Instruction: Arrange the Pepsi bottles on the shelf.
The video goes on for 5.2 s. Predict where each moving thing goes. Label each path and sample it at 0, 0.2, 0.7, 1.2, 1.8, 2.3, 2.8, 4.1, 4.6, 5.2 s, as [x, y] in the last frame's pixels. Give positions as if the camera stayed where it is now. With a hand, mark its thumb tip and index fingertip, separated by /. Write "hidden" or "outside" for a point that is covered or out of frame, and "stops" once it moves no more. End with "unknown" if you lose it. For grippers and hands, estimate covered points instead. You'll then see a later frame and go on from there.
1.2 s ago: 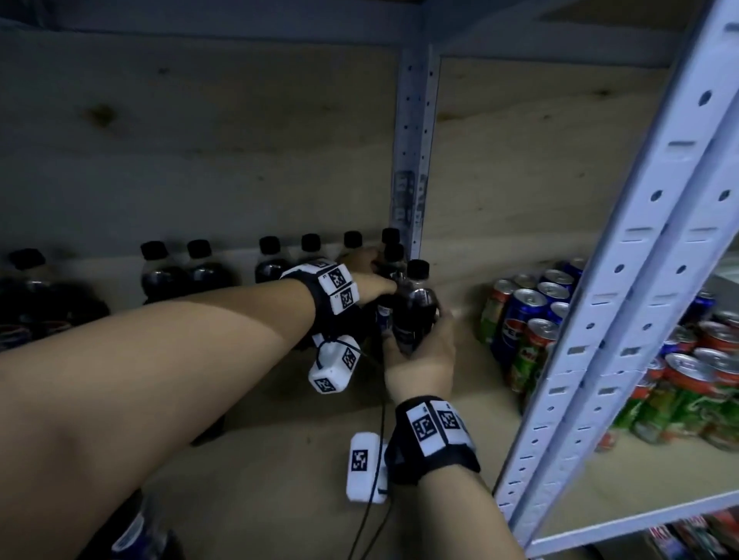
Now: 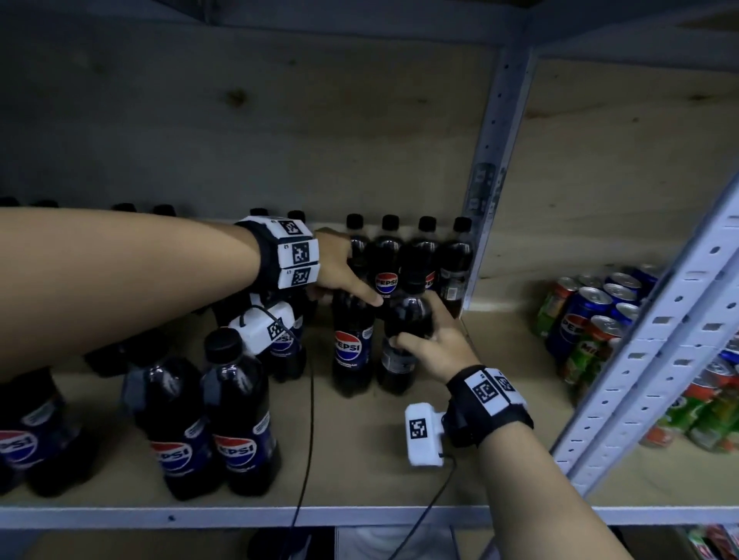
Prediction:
Pepsi bottle with black cap: [352, 335] [353, 337] [362, 329] [358, 331] [352, 334] [348, 335] [352, 334] [349, 317] stops
Pepsi bottle with black cap: [403, 335] [401, 333] [409, 334] [401, 335] [395, 334] [392, 331] [382, 338] stops
Pepsi bottle with black cap: [421, 263] [421, 263] [421, 263] [421, 263] [421, 263] [421, 263] [421, 263] [427, 275] [452, 247] [455, 182]
Pepsi bottle with black cap: [455, 267] [455, 267] [455, 267] [455, 267] [455, 267] [455, 267] [455, 267] [456, 262] [495, 262] [521, 213]
left hand: [385, 301]/[351, 287] [358, 325]/[356, 292] [365, 312]/[372, 277] [360, 314]/[365, 284] [354, 314]/[356, 291] [353, 311]/[348, 290] [363, 308]/[358, 279] [435, 269]/[427, 245] [463, 240]/[456, 214] [475, 157]/[455, 115]
right hand: [395, 341]/[403, 300] [400, 346]/[409, 301] [391, 357]/[417, 317] [387, 367]/[412, 328] [382, 365]/[402, 323] [378, 361]/[401, 321] [421, 345]/[426, 312] [443, 264]/[473, 246] [472, 248]/[515, 238] [485, 190]/[543, 167]

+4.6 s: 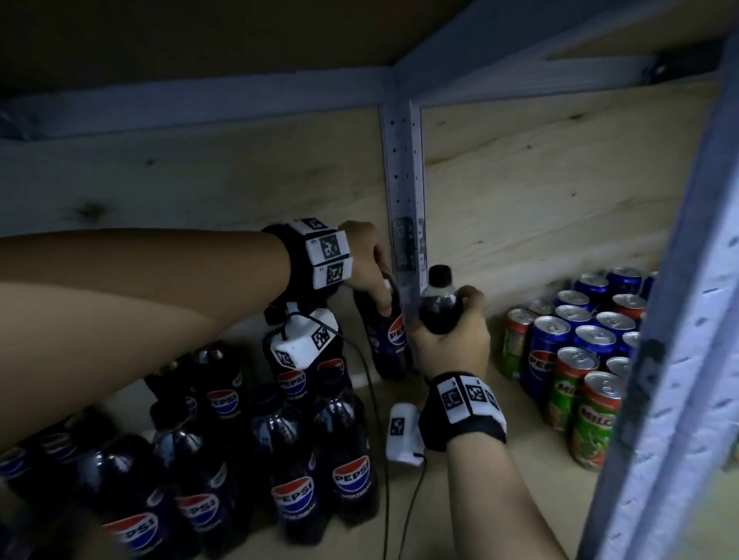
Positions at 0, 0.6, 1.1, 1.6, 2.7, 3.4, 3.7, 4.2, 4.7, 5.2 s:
Pepsi bottle with black cap: [387, 323] [351, 282] outside outside outside outside outside outside outside outside
Pepsi bottle with black cap: [440, 323] [448, 294] outside outside outside outside outside outside outside outside
left hand: [396, 313]/[381, 285] [364, 248]/[328, 201] outside/[259, 485] outside outside outside outside outside outside outside
right hand: [411, 314]/[453, 292] [393, 277]/[452, 233] outside/[449, 449] outside/[425, 537] outside outside outside outside outside outside

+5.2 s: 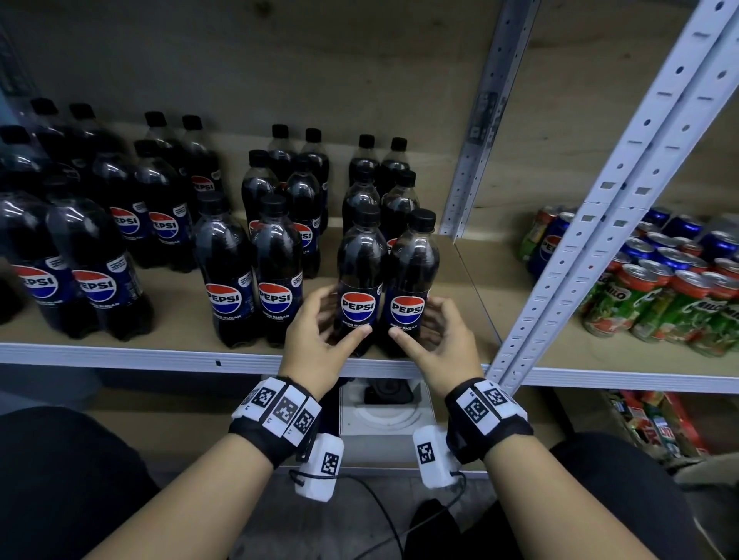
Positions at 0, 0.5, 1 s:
left hand: [366, 329]/[340, 286] [356, 337]/[331, 296] [328, 377]/[327, 342]
right hand: [391, 333]/[416, 301] [394, 339]/[419, 297] [408, 378]/[422, 343]

